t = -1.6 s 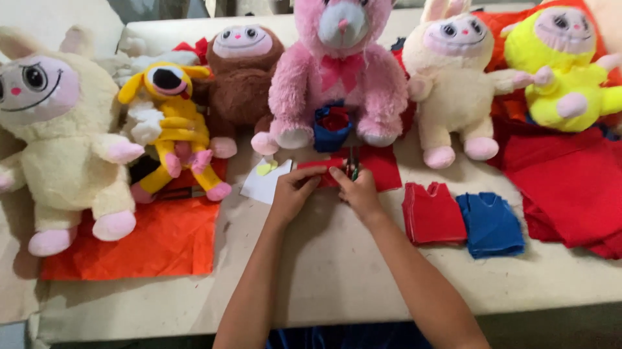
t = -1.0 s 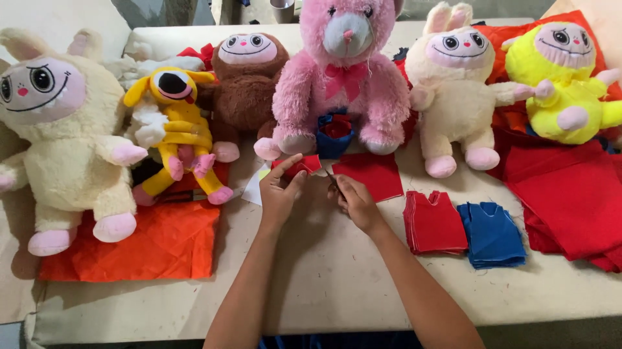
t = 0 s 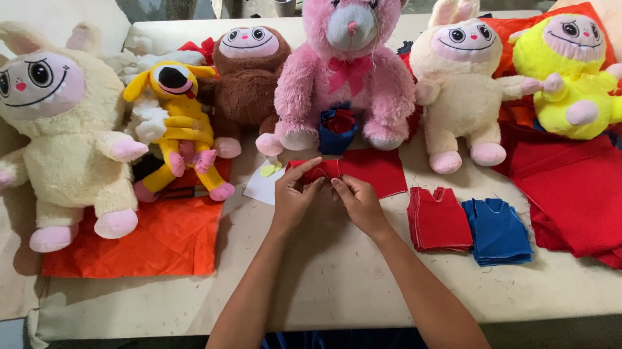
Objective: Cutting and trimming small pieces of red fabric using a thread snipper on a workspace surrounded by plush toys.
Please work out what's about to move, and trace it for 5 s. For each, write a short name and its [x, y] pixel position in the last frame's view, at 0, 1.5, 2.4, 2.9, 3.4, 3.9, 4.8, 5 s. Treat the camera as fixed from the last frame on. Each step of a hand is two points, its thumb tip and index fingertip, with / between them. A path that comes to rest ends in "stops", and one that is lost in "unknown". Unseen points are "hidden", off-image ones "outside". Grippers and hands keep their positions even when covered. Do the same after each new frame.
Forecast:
left hand: [329, 180]/[321, 157] [330, 182]/[320, 155] [331, 187]/[322, 158] [314, 173]/[311, 151] [315, 175]/[310, 150] [329, 185]/[322, 155] [327, 191]/[322, 159] [325, 193]/[322, 161]
right hand: [333, 178]/[332, 199] [334, 176]/[333, 199] [335, 175]/[337, 200] [337, 179]/[334, 200] [335, 180]/[325, 181] [331, 173]/[329, 187] [332, 180]/[330, 191] [331, 182]/[330, 192]

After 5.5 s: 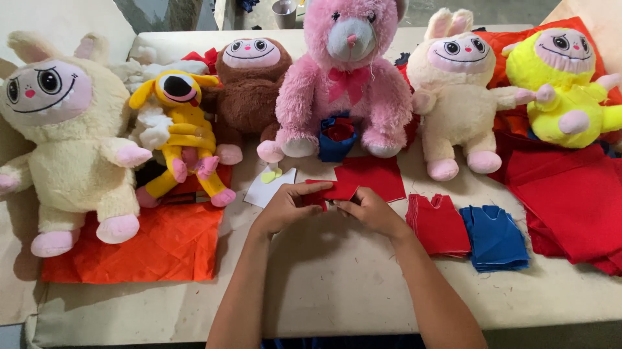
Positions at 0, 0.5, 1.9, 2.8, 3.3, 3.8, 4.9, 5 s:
small red fabric piece: [330, 192] [334, 195] [339, 198] [342, 203] [345, 199] [327, 180] [330, 201] [330, 197]
black thread snipper: [332, 204] [333, 207] [335, 209] [336, 216] [332, 216] [347, 189] [346, 185] [352, 184]
left hand: [326, 213]/[332, 184] [328, 218]/[336, 191] [328, 222]/[339, 192] [328, 230]/[343, 203] [326, 231]/[341, 198] [332, 205]/[328, 165] [323, 201]/[326, 173] [321, 191]/[319, 165]
right hand: [337, 204]/[341, 215] [338, 208]/[343, 218] [337, 210]/[344, 217] [338, 219]/[345, 220] [335, 216]/[343, 220] [325, 199]/[331, 202] [326, 203]/[329, 198] [327, 197]/[335, 194]

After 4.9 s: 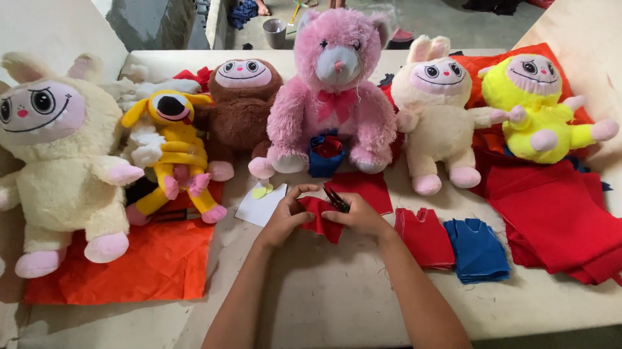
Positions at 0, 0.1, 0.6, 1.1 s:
small red fabric piece: [321, 216] [321, 212] [316, 203] [318, 205]
left hand: [314, 216]/[317, 188] [312, 206]/[310, 181] [311, 200]/[311, 195] [311, 197]/[315, 194]
right hand: [317, 218]/[320, 213] [318, 212]/[326, 209] [317, 202]/[325, 200] [320, 202]/[330, 208]

